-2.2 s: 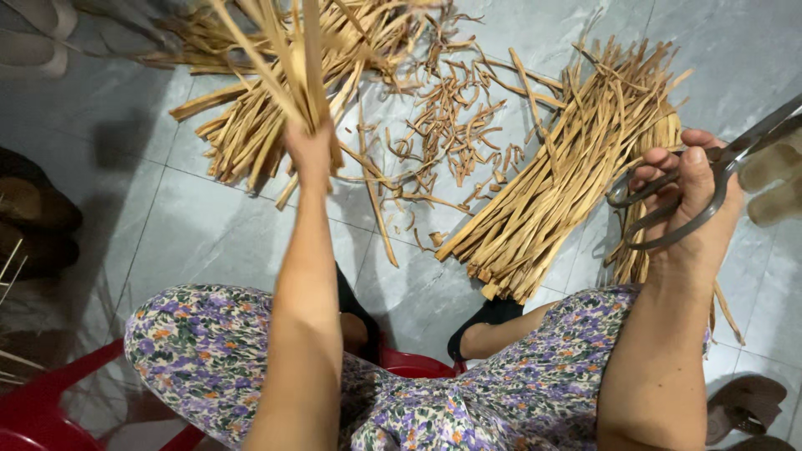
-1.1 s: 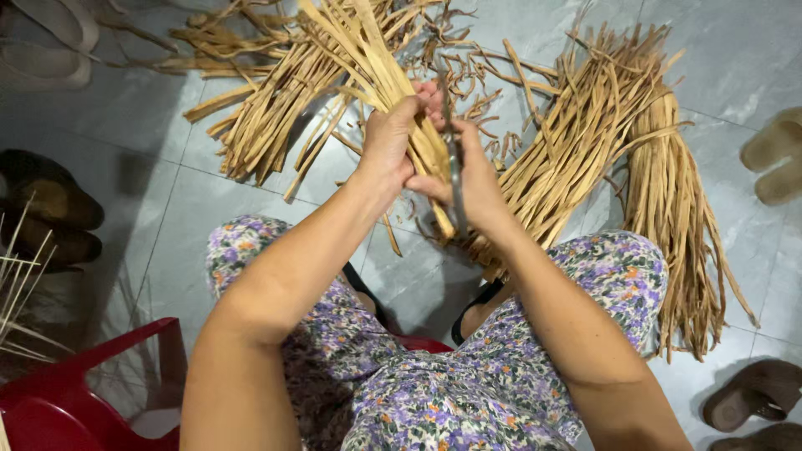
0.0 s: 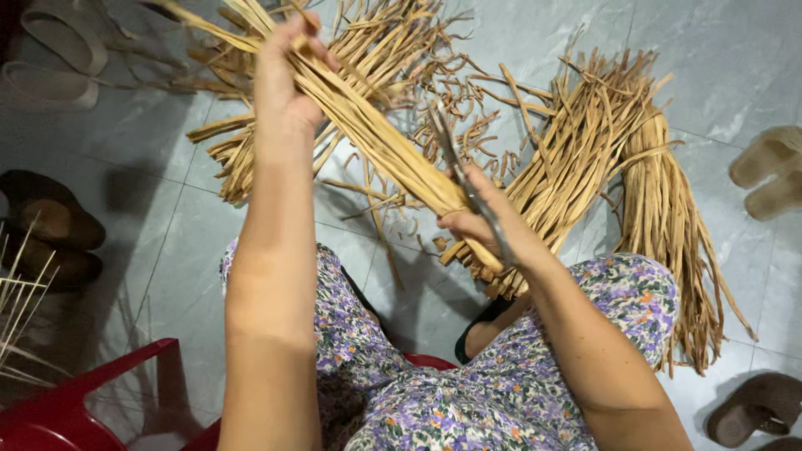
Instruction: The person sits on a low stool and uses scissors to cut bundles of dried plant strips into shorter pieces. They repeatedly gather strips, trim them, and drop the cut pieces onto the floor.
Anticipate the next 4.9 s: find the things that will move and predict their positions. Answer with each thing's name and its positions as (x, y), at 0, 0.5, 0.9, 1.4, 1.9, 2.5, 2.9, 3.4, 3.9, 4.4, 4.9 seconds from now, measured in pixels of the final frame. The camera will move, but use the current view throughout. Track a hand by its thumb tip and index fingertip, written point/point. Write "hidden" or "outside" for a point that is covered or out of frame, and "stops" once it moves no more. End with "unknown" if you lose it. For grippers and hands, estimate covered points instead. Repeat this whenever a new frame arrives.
large dark metal scissors: (466, 185) (525, 167) (508, 142) (575, 137) (542, 147) (467, 155) (467, 154) (477, 152) (491, 139) (498, 154) (510, 149)
bundle of dried plant strips: (345, 110) (305, 84) (427, 87) (355, 62) (356, 56) (351, 52) (358, 58) (350, 63) (357, 71) (356, 74) (400, 90)
left hand: (295, 14)/(306, 17) (112, 11)/(140, 10) (430, 95)/(456, 113) (348, 32)/(358, 32) (344, 27)/(355, 20) (332, 25)/(348, 15) (350, 34)/(361, 24) (346, 38)/(357, 30) (370, 47)/(375, 42) (382, 54)/(368, 45) (454, 111)/(463, 104)
right hand: (438, 221)/(440, 179) (498, 201)/(495, 164) (477, 171)/(482, 139) (536, 142)/(560, 119) (496, 160)/(527, 133) (434, 175)/(463, 149) (434, 167)/(463, 138) (441, 164)/(468, 145) (453, 150)/(473, 136) (465, 141)/(491, 119) (465, 155)/(504, 111)

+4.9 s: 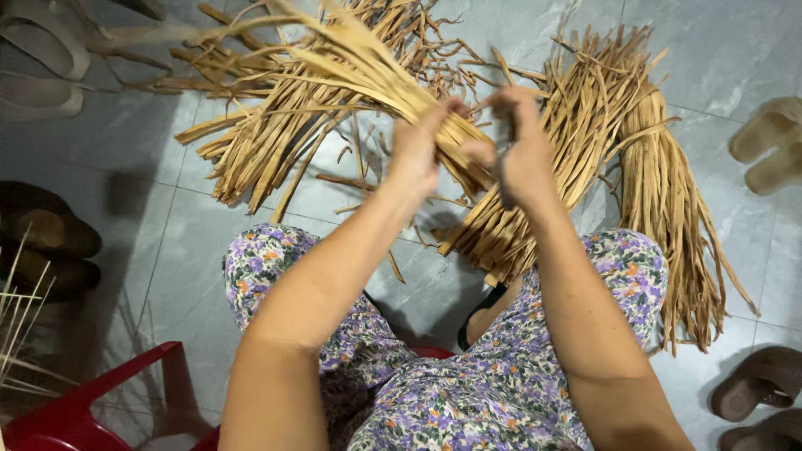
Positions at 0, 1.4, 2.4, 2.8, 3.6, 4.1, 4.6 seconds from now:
large dark metal scissors: (504, 140) (440, 286) (490, 153) (488, 155) (480, 158) (492, 152) (517, 141)
bundle of dried plant strips: (391, 85) (310, 120) (371, 142) (375, 136) (385, 138) (386, 147) (386, 150)
left hand: (446, 105)/(455, 98) (281, 37)/(310, 42) (396, 140)/(408, 141) (394, 122)/(416, 137) (405, 130)/(420, 146) (410, 146)/(407, 162) (405, 148)/(400, 171)
right hand: (459, 147)/(497, 102) (428, 305)/(428, 273) (477, 163)/(475, 162) (464, 180)/(480, 145) (456, 182)/(470, 155) (464, 179)/(486, 141) (483, 163)/(503, 139)

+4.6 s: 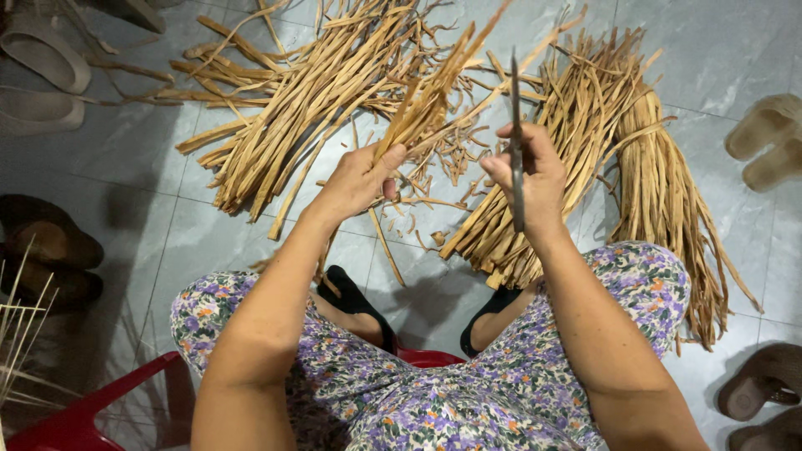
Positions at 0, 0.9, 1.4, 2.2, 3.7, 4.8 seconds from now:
large dark metal scissors: (516, 138) (551, 122) (553, 116) (435, 152) (427, 165) (432, 162)
bundle of dried plant strips: (382, 150) (366, 153) (340, 158) (317, 155) (288, 149) (348, 144)
left hand: (401, 149)/(398, 171) (381, 142)/(389, 163) (351, 148)/(351, 187) (309, 141)/(360, 171) (255, 126)/(320, 164) (342, 129)/(381, 170)
right hand: (481, 162)/(502, 135) (523, 136)/(530, 125) (533, 121)/(532, 107) (456, 145)/(420, 160) (406, 197)/(415, 165) (463, 159)/(415, 183)

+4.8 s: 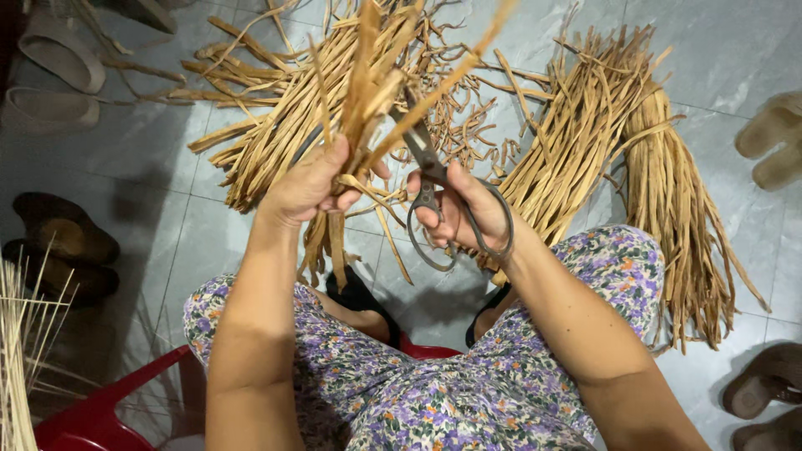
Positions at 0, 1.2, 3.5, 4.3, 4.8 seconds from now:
large dark metal scissors: (430, 165) (480, 145) (779, 128) (717, 141) (715, 155)
bundle of dried plant strips: (347, 150) (394, 109) (541, 189) (550, 169) (550, 169)
left hand: (340, 136)/(380, 175) (407, 111)/(409, 111) (537, 231)/(515, 215) (499, 214)/(485, 199) (308, 169)/(277, 154)
right hand: (460, 162)/(414, 187) (463, 173)/(469, 152) outside/(801, 95) (733, 115)/(719, 118) (731, 128)/(716, 133)

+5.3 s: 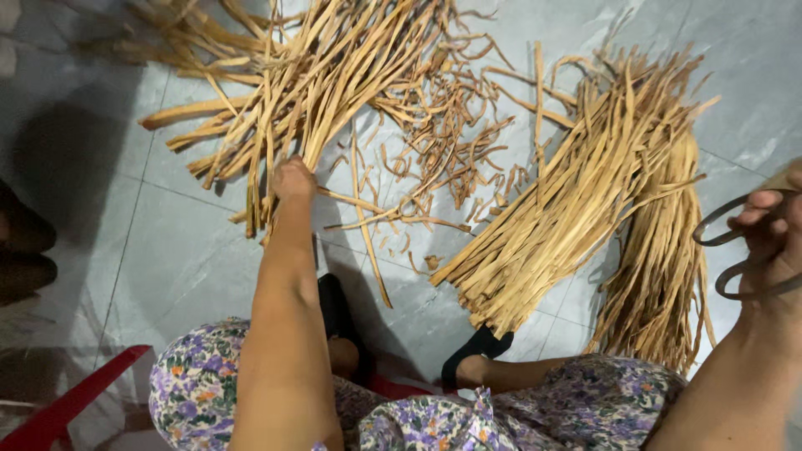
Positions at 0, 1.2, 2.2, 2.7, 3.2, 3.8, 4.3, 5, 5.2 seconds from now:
large dark metal scissors: (758, 241) outside (531, 293) (531, 286) (583, 317) (509, 296) (481, 291) (451, 257) (478, 275)
bundle of dried plant strips: (320, 113) (366, 92) (428, 164) (426, 172) (401, 164) (385, 159) (409, 159) (406, 148) (402, 158)
left hand: (307, 165)/(300, 158) (393, 110)/(396, 111) (442, 196)/(458, 193) (449, 204)/(455, 188) (424, 176)/(429, 162) (408, 170)/(404, 154) (442, 175)/(416, 149) (444, 185)/(439, 169) (428, 175)/(427, 167)
right hand: (798, 215)/(773, 221) (789, 197)/(789, 173) (494, 300)/(505, 279) (489, 297)/(501, 278) (537, 322)/(552, 297) (481, 303)/(483, 298) (469, 310)/(477, 281) (458, 272)/(467, 248) (459, 292)/(477, 269)

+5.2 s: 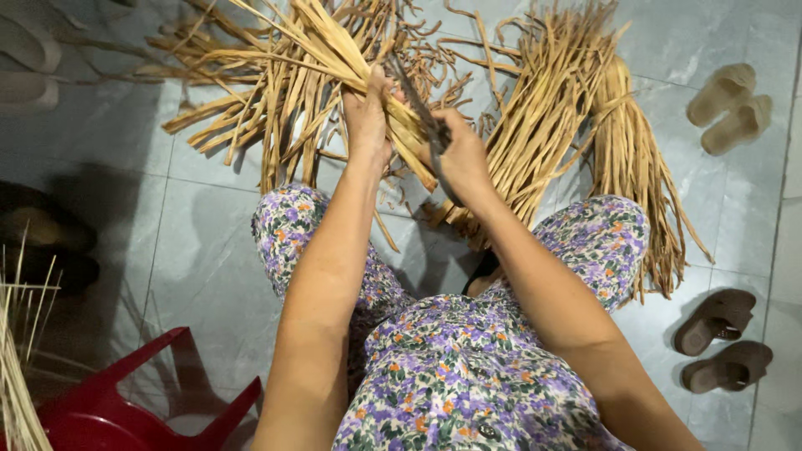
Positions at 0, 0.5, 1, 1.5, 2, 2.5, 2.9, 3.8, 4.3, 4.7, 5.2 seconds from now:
large dark metal scissors: (430, 125) (452, 122) (440, 197) (443, 233) (493, 164) (464, 65) (460, 59) (467, 67) (473, 46) (455, 72) (452, 57)
bundle of dried plant strips: (357, 73) (380, 79) (372, 70) (347, 59) (343, 50) (358, 58) (355, 63) (358, 65) stops
left hand: (377, 68)/(377, 71) (400, 83)/(396, 83) (373, 31)/(380, 25) outside (343, 5)/(370, 10) (380, 51)/(378, 70) (387, 56)/(382, 73) (389, 64)/(379, 80) (399, 75)/(393, 84) (392, 57)/(386, 84) (382, 54)/(387, 75)
right hand: (419, 144)/(428, 121) (421, 157)/(450, 118) (427, 206)/(439, 174) (439, 244)/(444, 220) (471, 174)/(481, 155) (442, 101)/(461, 62) (438, 92)/(459, 53) (447, 94)/(456, 76) (447, 67)/(457, 50) (435, 107)/(457, 69) (443, 96)/(463, 53)

